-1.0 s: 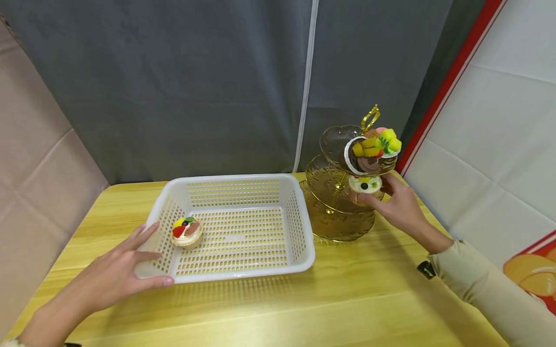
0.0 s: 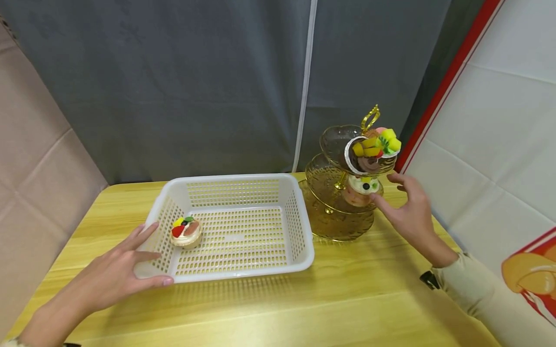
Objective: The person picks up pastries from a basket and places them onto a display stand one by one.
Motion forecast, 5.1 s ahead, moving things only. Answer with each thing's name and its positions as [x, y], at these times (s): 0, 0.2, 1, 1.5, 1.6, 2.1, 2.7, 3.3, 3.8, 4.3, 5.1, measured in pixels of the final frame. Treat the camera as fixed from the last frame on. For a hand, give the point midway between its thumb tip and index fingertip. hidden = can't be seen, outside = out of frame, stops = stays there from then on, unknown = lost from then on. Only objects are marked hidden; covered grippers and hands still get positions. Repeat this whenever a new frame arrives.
right hand: [383, 188] [373, 195] [296, 209] [257, 205] [251, 205] [224, 201] [205, 207] [190, 224] [184, 232] [182, 235] [196, 230]

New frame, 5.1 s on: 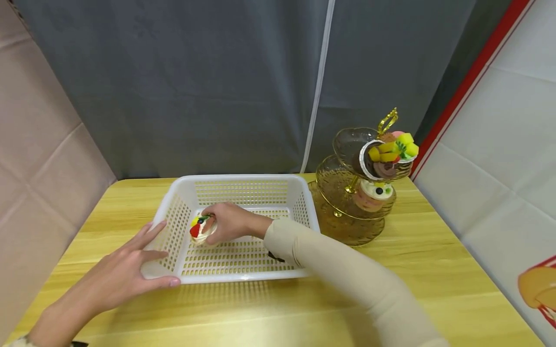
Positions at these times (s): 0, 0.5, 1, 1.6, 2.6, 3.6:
cream pastry with red and yellow fruit topping: [203, 227] [215, 227] [234, 219] [269, 211] [334, 189] [341, 192]
right hand: [203, 230] [212, 231] [228, 222] [264, 211] [334, 189] [341, 192]

